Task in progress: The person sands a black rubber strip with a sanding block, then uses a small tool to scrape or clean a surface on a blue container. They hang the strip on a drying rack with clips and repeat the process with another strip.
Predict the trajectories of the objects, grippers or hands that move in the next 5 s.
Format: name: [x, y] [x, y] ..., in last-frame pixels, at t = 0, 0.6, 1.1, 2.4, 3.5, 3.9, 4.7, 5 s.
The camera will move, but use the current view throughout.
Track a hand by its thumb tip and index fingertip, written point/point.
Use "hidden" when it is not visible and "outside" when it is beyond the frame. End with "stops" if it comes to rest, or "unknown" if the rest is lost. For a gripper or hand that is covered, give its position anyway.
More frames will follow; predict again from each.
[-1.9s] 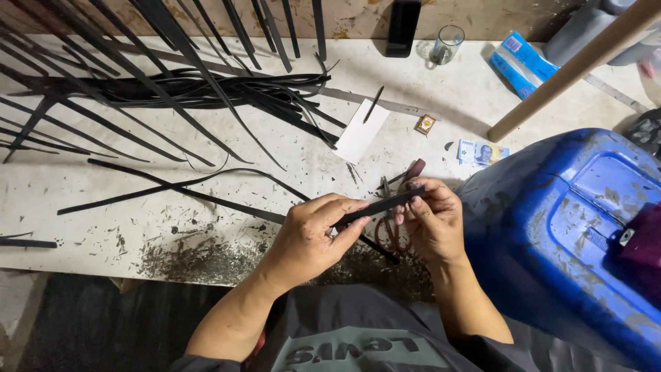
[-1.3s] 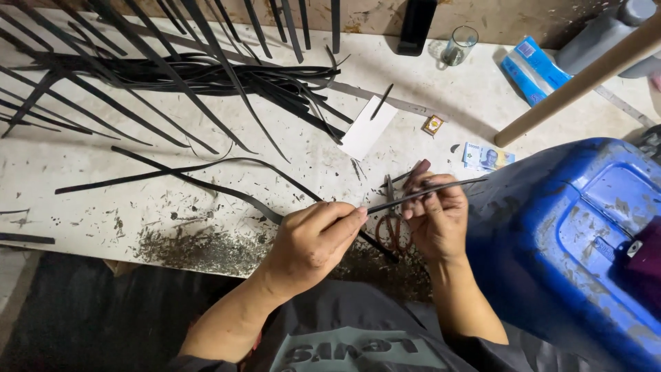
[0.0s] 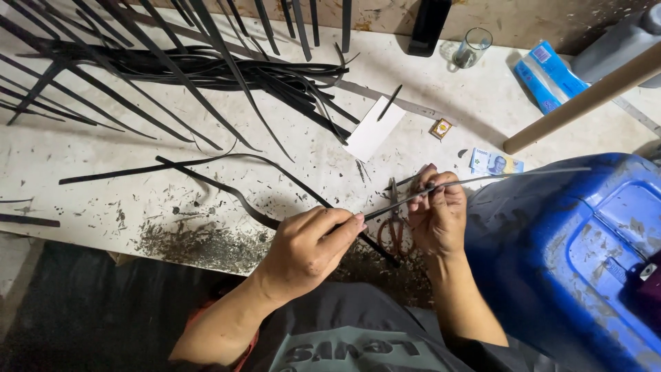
black rubber strip: [374, 214] [382, 208] [387, 209] [385, 205] [384, 205] [380, 206] [374, 184] [371, 170]
left hand: [351, 224]/[360, 223] [361, 219]/[373, 216] [359, 224]/[367, 220] [350, 217]/[356, 221] [364, 221]/[363, 212] [363, 222]/[365, 212] [356, 236]/[346, 225] [363, 168]/[366, 179]
right hand: [439, 187]/[432, 189] [399, 198]/[394, 201] [403, 200]/[396, 201] [408, 207]/[407, 197] [392, 200]/[390, 198] [396, 194]/[385, 195] [401, 141]/[390, 129] [387, 145]/[373, 133]

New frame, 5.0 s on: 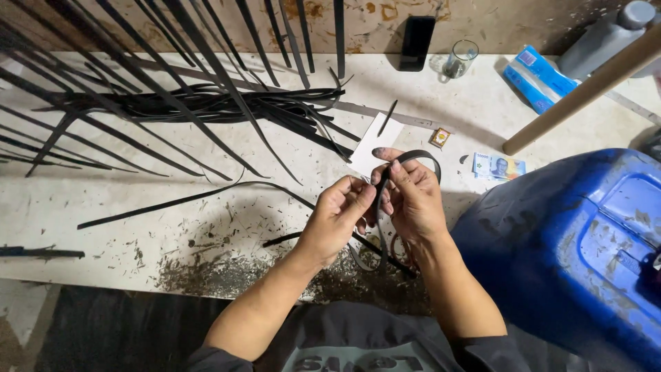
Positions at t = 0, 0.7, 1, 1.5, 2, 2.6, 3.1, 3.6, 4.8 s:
black rubber strip: [380, 188] [359, 181] [354, 182] [349, 175] [347, 189] [357, 210] [360, 213] [357, 227] [374, 201]
reddish-brown sanding block: [430, 184] [430, 184] [431, 186] [432, 188] [422, 163] [374, 176] [372, 186] [360, 203] [418, 136]
left hand: [373, 187]/[376, 197] [352, 173]/[359, 187] [347, 170]/[352, 182] [347, 161]/[353, 175] [349, 166]/[354, 183] [366, 177]/[367, 195] [374, 180]/[379, 199] [375, 182]/[379, 203] [366, 204]/[367, 230]
right hand: [393, 163]/[378, 152] [376, 148]/[368, 160] [392, 136]/[382, 157] [427, 195]/[443, 190] [428, 182]/[431, 156] [388, 194]/[383, 175] [392, 199]/[378, 191] [380, 222]/[362, 215] [404, 156]/[434, 120]

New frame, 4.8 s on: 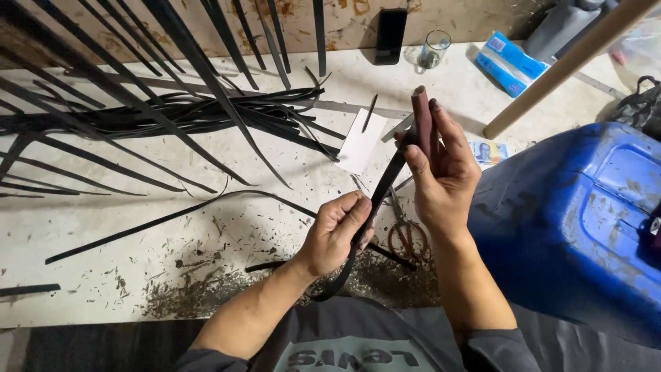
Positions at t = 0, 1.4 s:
black rubber strip: [378, 196] [369, 216]
reddish-brown sanding block: [423, 124] [380, 174]
left hand: [369, 201]/[373, 228] [372, 186]/[377, 213]
right hand: [406, 147]/[434, 107] [391, 187]/[393, 169]

